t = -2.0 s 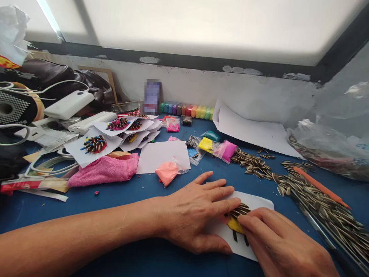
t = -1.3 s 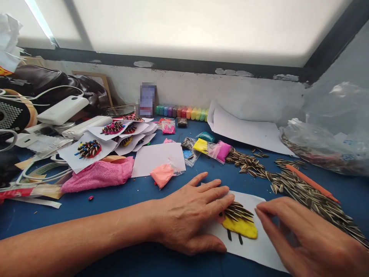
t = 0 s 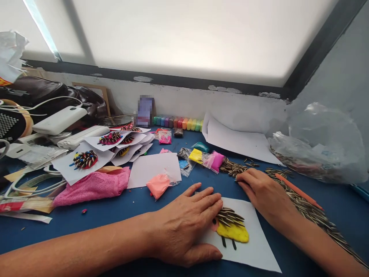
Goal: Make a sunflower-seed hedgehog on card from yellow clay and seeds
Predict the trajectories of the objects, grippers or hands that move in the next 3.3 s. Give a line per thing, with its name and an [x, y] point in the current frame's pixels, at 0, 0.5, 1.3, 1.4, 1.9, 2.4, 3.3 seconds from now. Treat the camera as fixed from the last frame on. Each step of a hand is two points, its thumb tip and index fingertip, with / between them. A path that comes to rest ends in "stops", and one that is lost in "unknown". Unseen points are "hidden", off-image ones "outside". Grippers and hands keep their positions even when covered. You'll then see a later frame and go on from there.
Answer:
right hand: [241, 179]/[238, 183] [247, 180]/[240, 181] [252, 180]/[251, 185] [253, 180]/[251, 185] [247, 183]/[243, 186] [245, 179]/[234, 175] [258, 179]/[252, 180]

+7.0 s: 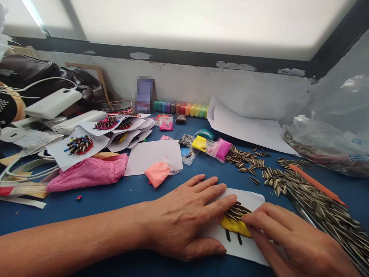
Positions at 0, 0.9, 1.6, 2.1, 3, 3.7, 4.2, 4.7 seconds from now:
striped sunflower seed: hidden hidden hidden hidden hidden [259, 221] [252, 223] [247, 221]
right hand: [252, 226]/[244, 230] [258, 221]/[250, 219] [272, 180]/[263, 182] [256, 166]/[252, 170] [281, 199]/[273, 198] [268, 226]/[258, 221] [264, 230]/[259, 229] [259, 227]/[253, 230]

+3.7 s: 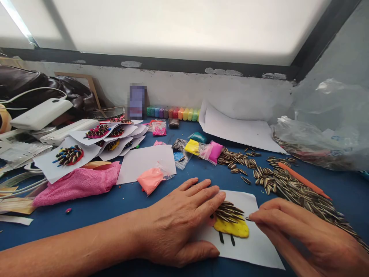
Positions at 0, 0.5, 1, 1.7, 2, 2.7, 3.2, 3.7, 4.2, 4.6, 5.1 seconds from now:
striped sunflower seed: [248, 219] [242, 222] [237, 221] [236, 220] [234, 220] [234, 220] hidden hidden hidden hidden hidden
left hand: [219, 259]/[228, 197] [219, 260]/[228, 197] [219, 259]/[231, 201] [218, 259]/[230, 202] [219, 260]/[231, 203] [218, 258]/[233, 204] [219, 260]/[231, 199] [218, 260]/[229, 198] [219, 262]/[231, 200] stops
right hand: [257, 224]/[247, 220] [253, 228]/[248, 228] [248, 225]/[243, 229] [247, 227]/[239, 228] [246, 228]/[237, 227] [246, 227]/[238, 229] [267, 205]/[264, 204] [259, 178]/[252, 180] [243, 170]/[244, 161] [243, 172]/[242, 162] [243, 167]/[244, 161]

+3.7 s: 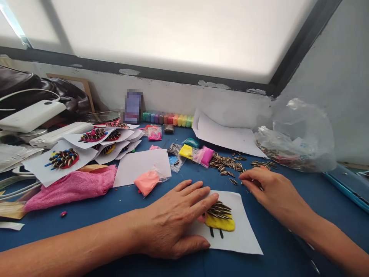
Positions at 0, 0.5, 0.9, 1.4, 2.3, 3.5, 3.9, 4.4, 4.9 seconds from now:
striped sunflower seed: hidden hidden hidden [233, 166] [239, 204] [231, 213] [229, 214] [234, 215] [234, 215]
right hand: [244, 178]/[238, 181] [231, 172]/[232, 165] [231, 174]/[230, 165] [231, 170]/[232, 164] [243, 206]/[236, 208] [238, 217]/[233, 216] [238, 216]/[235, 224] [246, 211]/[239, 209] [245, 173]/[241, 175]

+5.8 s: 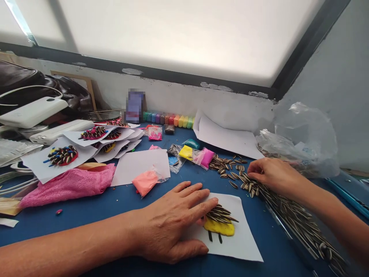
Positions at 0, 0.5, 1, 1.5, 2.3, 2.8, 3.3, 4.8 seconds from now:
striped sunflower seed: hidden hidden hidden hidden [230, 174] [239, 197] [238, 222] hidden
right hand: [250, 172]/[251, 179] [240, 175]/[246, 176] [249, 173]/[246, 178] [242, 177]/[238, 180] [235, 176]/[231, 178] [242, 196]/[237, 196] [240, 224]/[239, 225] unknown

